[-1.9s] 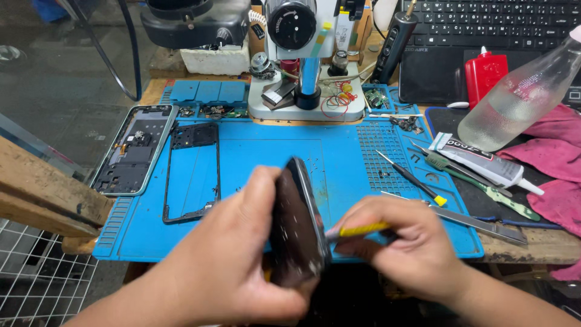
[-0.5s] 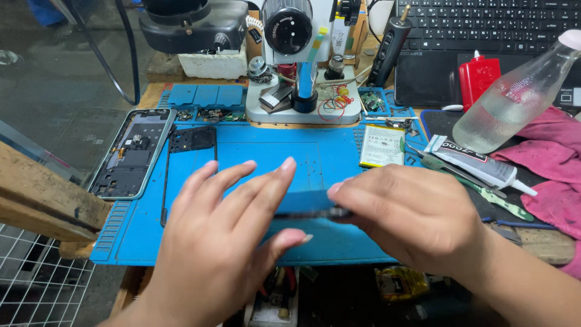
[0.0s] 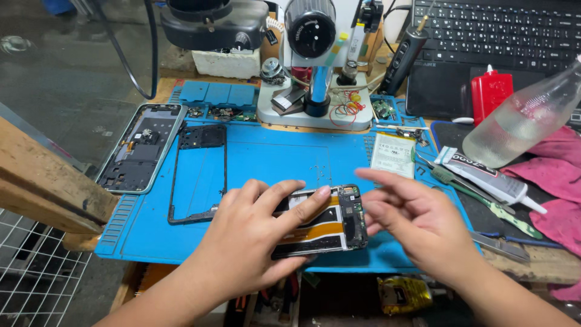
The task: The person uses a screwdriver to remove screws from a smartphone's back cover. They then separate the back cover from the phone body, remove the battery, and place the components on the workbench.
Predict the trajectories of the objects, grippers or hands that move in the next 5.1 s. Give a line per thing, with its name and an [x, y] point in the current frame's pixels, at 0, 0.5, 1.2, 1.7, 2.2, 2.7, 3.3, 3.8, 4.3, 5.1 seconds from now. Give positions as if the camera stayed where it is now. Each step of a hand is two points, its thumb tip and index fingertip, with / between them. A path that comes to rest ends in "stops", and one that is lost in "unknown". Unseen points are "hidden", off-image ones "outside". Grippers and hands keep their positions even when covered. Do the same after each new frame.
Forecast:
metal utility knife: [490, 243] [490, 243] [490, 243] [490, 243] [490, 243] [490, 243] [490, 243] [438, 179] [416, 181] [369, 184]
left hand: [301, 264]/[326, 192] [303, 261]/[327, 210] [307, 246]/[329, 215] [311, 250]/[332, 216] [308, 247]/[325, 215] [304, 258]/[325, 212] [305, 259]/[325, 211] [303, 259]/[323, 211] [304, 258]/[329, 212] [296, 225]/[327, 204]
right hand: [375, 208]/[363, 178] [411, 212]/[406, 197] [353, 262]/[359, 212] [353, 264]/[356, 212] [348, 255]/[356, 218] [450, 221]/[443, 206] [422, 224]/[418, 205] [450, 157]/[433, 157] [414, 207]/[398, 190] [386, 209]/[381, 194]

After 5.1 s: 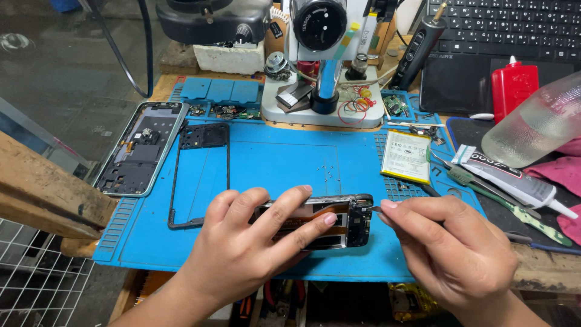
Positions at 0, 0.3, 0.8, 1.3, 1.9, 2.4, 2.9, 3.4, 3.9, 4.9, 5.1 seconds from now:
opened smartphone body: [300, 223] [300, 224] [298, 225] [300, 222] [298, 219] [297, 218] [297, 220] [294, 218] [295, 209] stops
metal utility knife: [386, 212] [377, 209] [372, 208] [373, 210] [375, 209] [375, 211] [376, 216] [392, 215] [406, 220] [439, 234] [439, 234]
small black speaker module: [360, 225] [359, 226] [358, 225] [357, 223] [356, 219] [355, 219] [355, 222] [364, 283] hidden hidden hidden
left hand: [297, 235]/[332, 213] [298, 234]/[333, 215] [299, 234]/[332, 213] [297, 234]/[329, 211] [300, 255]/[329, 209] [298, 252]/[329, 210] [298, 248]/[329, 212] [298, 245]/[327, 208] [298, 243]/[325, 193] [297, 247]/[323, 200] [298, 246]/[322, 200]
right hand: [396, 218]/[391, 202] [395, 216]/[380, 201] [396, 219]/[380, 200] [395, 224]/[380, 204] [391, 227]/[378, 202] [389, 227]/[378, 205] [384, 224]/[374, 210] [379, 218]/[374, 208] [416, 204]/[410, 180] [374, 269]/[364, 249] [369, 273]/[361, 253]

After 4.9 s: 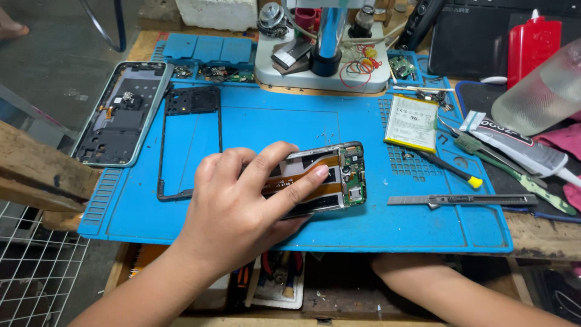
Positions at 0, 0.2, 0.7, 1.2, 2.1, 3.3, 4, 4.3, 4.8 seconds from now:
opened smartphone body: [290, 182] [291, 182] [289, 186] [289, 191] [288, 198] [294, 201] [295, 202] [298, 206] [293, 207]
left hand: [296, 221]/[327, 172] [297, 220]/[326, 172] [296, 222]/[325, 176] [301, 224]/[324, 180] [299, 234]/[324, 187] [301, 236]/[331, 190] [301, 236]/[331, 191] [303, 223]/[333, 191] [298, 220]/[330, 191]
right hand: [372, 241]/[362, 222] [366, 245]/[359, 226] [387, 311]/[374, 292] [383, 113]/[381, 95] [421, 174]/[417, 157] [394, 189]/[397, 179] [393, 192]/[396, 185] [399, 188]/[396, 167] [396, 189]/[371, 170]

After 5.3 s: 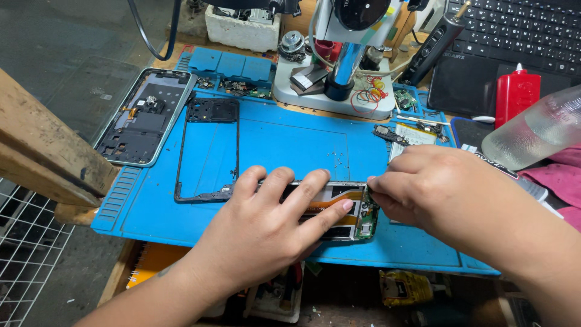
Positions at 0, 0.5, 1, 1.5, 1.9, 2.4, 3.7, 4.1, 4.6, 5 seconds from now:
opened smartphone body: [309, 211] [305, 211] [310, 214] [309, 213] [310, 212] [310, 223] [299, 242] [299, 242] stops
clear bottle with pink cap: [536, 128] [536, 128] [536, 128] [536, 128] [536, 128] [536, 128] [536, 128] [536, 128] [540, 127] [502, 146]
left hand: [315, 225]/[344, 202] [314, 226]/[343, 202] [315, 229]/[346, 208] [312, 249]/[348, 205] [313, 250]/[351, 203] [310, 257]/[347, 217] [302, 282]/[346, 216] [304, 283]/[343, 217] [303, 282]/[342, 222] [299, 282]/[339, 220]
right hand: [387, 213]/[382, 196] [383, 203]/[375, 184] [383, 186]/[376, 181] [411, 183]/[402, 171] [403, 210]/[383, 181] [392, 214]/[384, 197] [405, 251]/[384, 226] [448, 233]/[437, 207] [527, 138]/[537, 125] unknown

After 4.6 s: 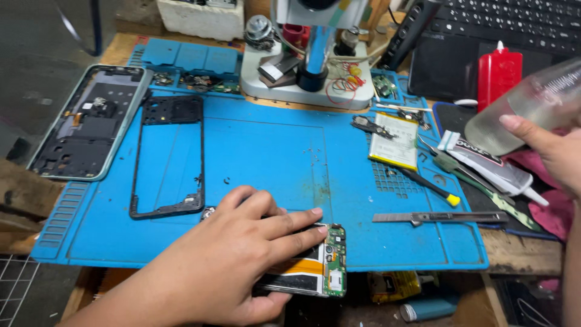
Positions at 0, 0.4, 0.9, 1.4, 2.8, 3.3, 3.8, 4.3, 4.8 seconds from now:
clear bottle with pink cap: [527, 107] [489, 130] [415, 175] [411, 168] [417, 162] [438, 161] [545, 104] [469, 128] [469, 128]
left hand: [283, 299]/[322, 228] [278, 300]/[319, 227] [278, 298]/[316, 228] [281, 299]/[312, 231] [283, 303]/[315, 232] [281, 305]/[315, 232] [279, 303]/[314, 231] [277, 300]/[307, 229] [275, 300]/[307, 231]

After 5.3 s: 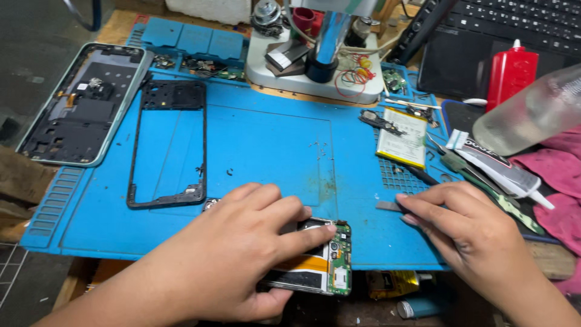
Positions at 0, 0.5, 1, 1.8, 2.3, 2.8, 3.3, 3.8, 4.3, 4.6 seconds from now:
opened smartphone body: [278, 251] [275, 256] stops
metal utility knife: [413, 209] [421, 226] [417, 223] [418, 222] [420, 221] [413, 213] [405, 212] [411, 212] [412, 210] [413, 205]
left hand: [283, 296]/[329, 229] [279, 302]/[330, 227] [279, 305]/[330, 229] stops
right hand: [411, 228]/[402, 200] [388, 245]/[358, 215] [379, 249]/[350, 220] [374, 249]/[345, 222] [376, 250]/[348, 222] [378, 239]/[350, 213] [374, 240]/[346, 216] [384, 242]/[354, 217] [383, 243]/[352, 219] [378, 242]/[349, 219]

